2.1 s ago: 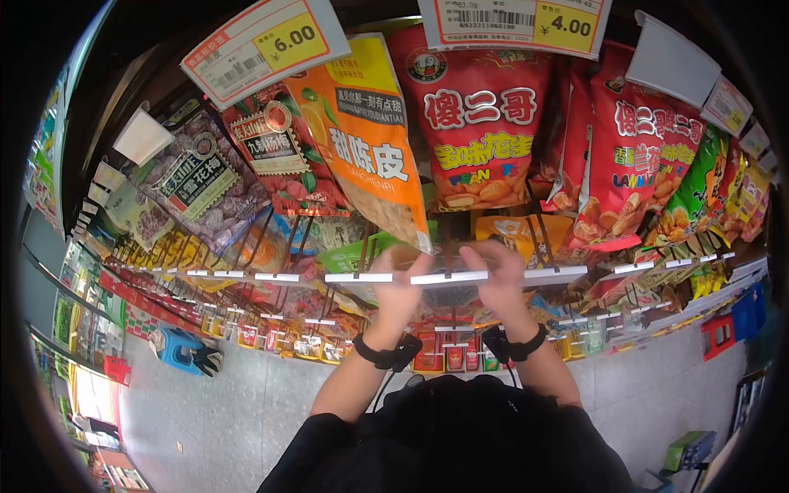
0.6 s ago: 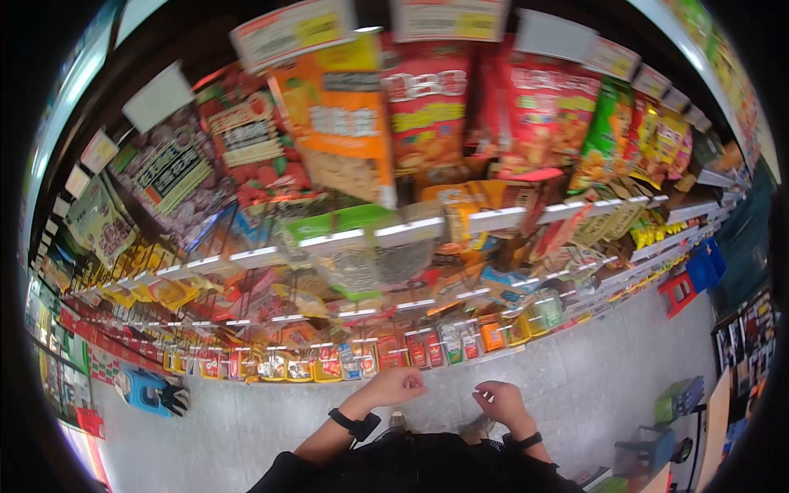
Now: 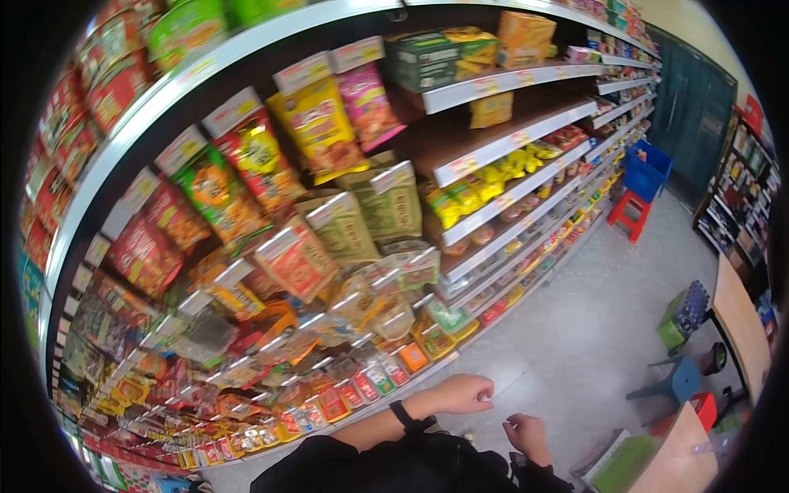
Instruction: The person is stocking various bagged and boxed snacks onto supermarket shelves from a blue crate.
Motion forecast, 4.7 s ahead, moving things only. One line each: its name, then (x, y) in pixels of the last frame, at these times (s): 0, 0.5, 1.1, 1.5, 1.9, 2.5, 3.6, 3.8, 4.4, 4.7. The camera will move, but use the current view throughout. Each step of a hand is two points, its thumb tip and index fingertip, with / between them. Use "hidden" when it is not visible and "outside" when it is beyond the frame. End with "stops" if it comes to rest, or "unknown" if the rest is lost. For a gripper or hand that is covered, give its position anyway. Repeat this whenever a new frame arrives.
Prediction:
blue snack pouch: hidden hidden hidden hidden (652, 160) (652, 160) (653, 149) (650, 134) (643, 199) (643, 226)
left hand: (491, 408)/(485, 399) (525, 323)/(517, 319) (630, 241)/(626, 239) (653, 204)/(649, 206) (646, 181)/(643, 182) (635, 115)/(633, 107) (631, 115)/(630, 107) (636, 119)/(635, 110) (646, 196)/(645, 197) (647, 232)/(647, 234)
right hand: (506, 425)/(510, 422) (573, 316)/(576, 316) (643, 268)/(648, 272) (671, 223)/(674, 225) (660, 185)/(662, 186) (653, 161)/(654, 162) (655, 147)/(657, 151) (657, 133)/(659, 135) (645, 191)/(642, 191) (644, 212)/(641, 216)

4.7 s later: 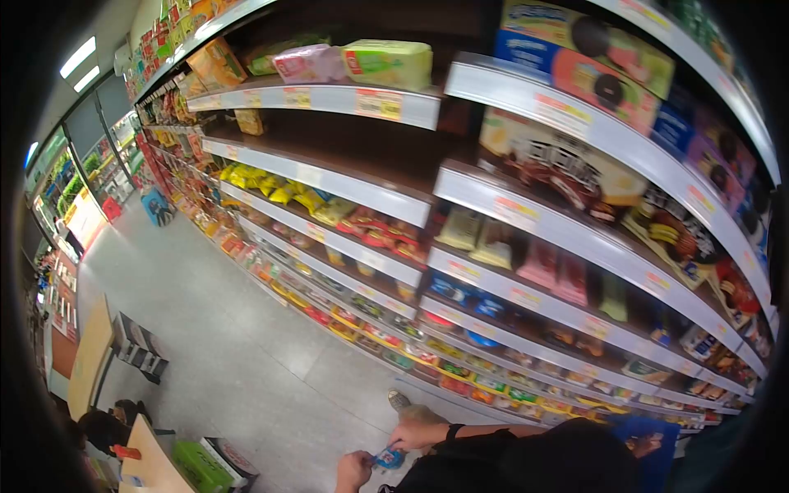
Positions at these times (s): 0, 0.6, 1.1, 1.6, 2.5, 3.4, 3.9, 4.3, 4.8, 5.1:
blue snack pouch: (390, 457) (242, 353) (202, 317) (178, 277) (156, 201) (164, 149) (169, 140) stops
left hand: (371, 462)/(372, 461) (229, 359)/(227, 357) (193, 317)/(193, 317) (170, 273)/(169, 277) (149, 199)/(150, 201) (161, 142)/(162, 141) (166, 133)/(168, 131) stops
right hand: (394, 450)/(392, 448) (240, 338)/(244, 341) (202, 306)/(202, 305) (179, 267)/(181, 267) (158, 192)/(158, 193) (166, 142)/(167, 141) (169, 133)/(170, 133) stops

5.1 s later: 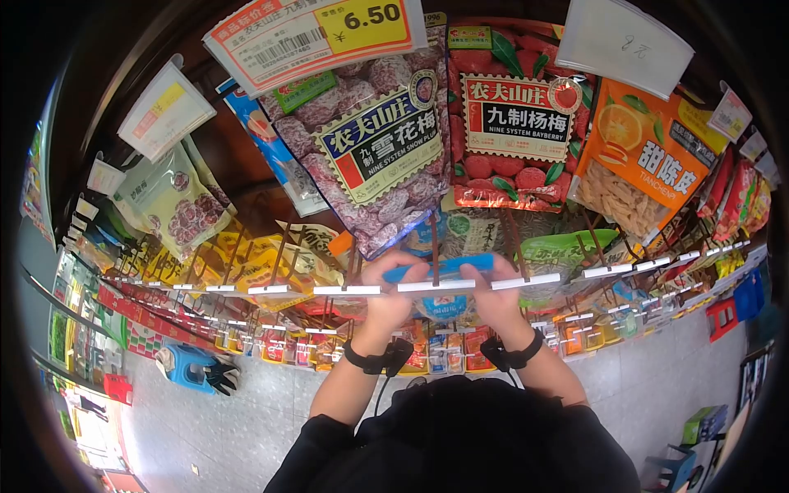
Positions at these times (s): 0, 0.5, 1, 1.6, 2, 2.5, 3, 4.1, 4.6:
blue snack pouch: (440, 290) (435, 264) (427, 276) (427, 276) (427, 276) hidden hidden hidden hidden
left hand: (428, 266)/(420, 269) (412, 271)/(397, 254) (452, 358)/(435, 372) (660, 424)/(653, 417) (681, 397)/(676, 390) (733, 350)/(731, 343) (745, 345)/(744, 338) (761, 310)/(760, 305) (768, 302)/(767, 298)
right hand: (461, 268)/(464, 267) (467, 264)/(470, 256) (526, 358)/(533, 365) (639, 434)/(637, 441) (687, 398)/(686, 404) (722, 361)/(721, 367) (733, 362)/(732, 368) (758, 312)/(758, 316) (765, 305)/(765, 309)

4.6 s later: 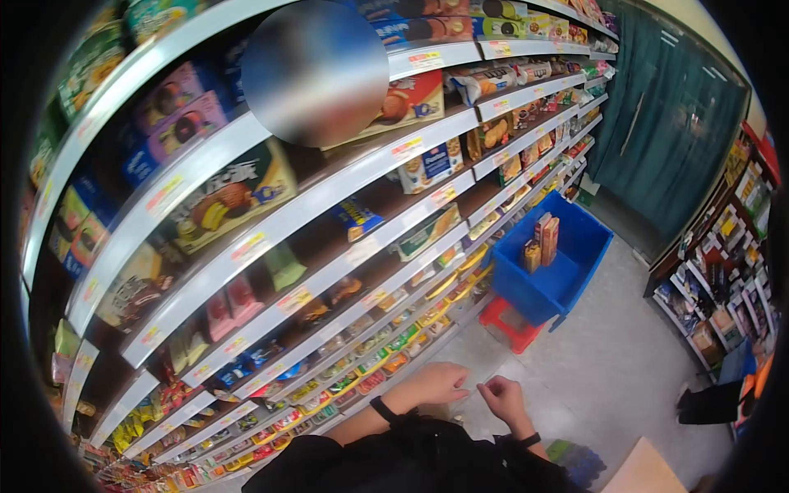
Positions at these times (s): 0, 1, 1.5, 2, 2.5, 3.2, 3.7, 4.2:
orange Garden wafer pack: (550, 240) (550, 240) (551, 228) (567, 235) (571, 199) (441, 296) (417, 340) (255, 416)
left hand: (467, 395)/(455, 385) (482, 281)/(473, 276) (501, 267)/(494, 265) (504, 261)/(498, 257) (523, 245)/(517, 229) (460, 304)/(459, 281) (431, 393)/(407, 345) (225, 453)/(222, 434)
right hand: (480, 387)/(488, 391) (537, 253)/(542, 242) (545, 226)/(554, 224) (560, 234)/(569, 236) (581, 201)/(591, 198) (478, 272)/(489, 238) (470, 316)/(441, 316) (282, 390)/(271, 358)

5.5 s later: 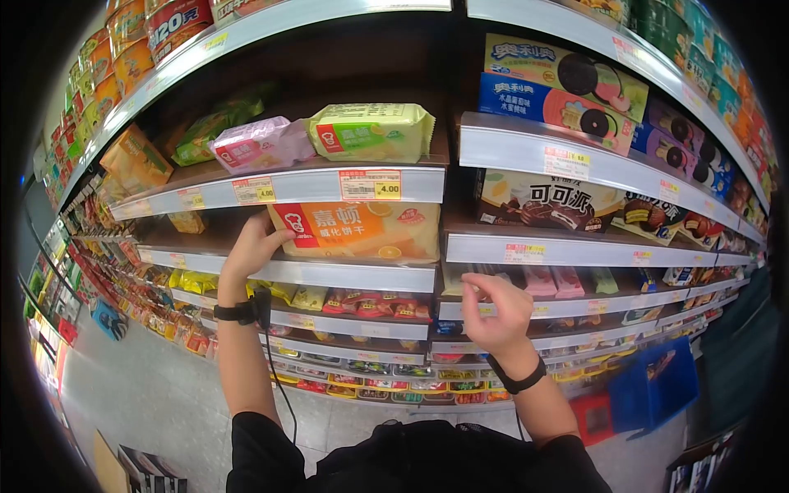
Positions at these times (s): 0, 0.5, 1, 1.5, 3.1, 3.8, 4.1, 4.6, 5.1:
brown Garden wafer pack: (663, 361) (663, 361) (663, 361) (663, 361) (668, 372) (691, 345) (611, 402) outside (329, 455)
left hand: (292, 234)/(290, 218) (304, 246)/(290, 216) (550, 381)/(543, 380) (663, 395)/(665, 388) (710, 274)/(705, 274) (682, 339)/(691, 315) (612, 416)/(605, 391) outside (291, 488)/(287, 477)
right hand: (468, 288)/(470, 278) (502, 314)/(502, 311) (586, 427)/(590, 412) (619, 442)/(618, 431) (669, 364)/(674, 371) (703, 353)/(709, 337) (634, 406)/(630, 385) (477, 443)/(475, 462) (341, 419)/(336, 416)

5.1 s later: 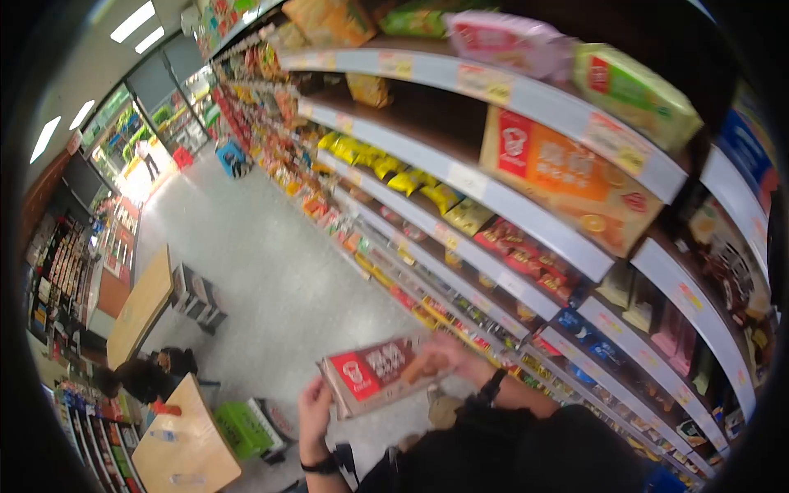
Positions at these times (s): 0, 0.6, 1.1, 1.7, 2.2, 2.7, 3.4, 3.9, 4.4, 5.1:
brown Garden wafer pack: (387, 372) (320, 158) (377, 95) (407, 103) (423, 111) (423, 111) (423, 111) hidden hidden hidden
left hand: (330, 384)/(334, 371) (290, 197)/(290, 169) (348, 105)/(344, 86) (381, 100)/(384, 94) (357, 113)/(358, 103) (479, 427)/(496, 419) outside outside/(667, 492) (651, 492)/(656, 483) outside/(647, 492)
right hand: (424, 347)/(419, 341) (376, 211)/(407, 173) (428, 127)/(458, 113) (450, 144)/(461, 132) (467, 263)/(467, 257) (477, 475)/(478, 479) outside outside outside outside

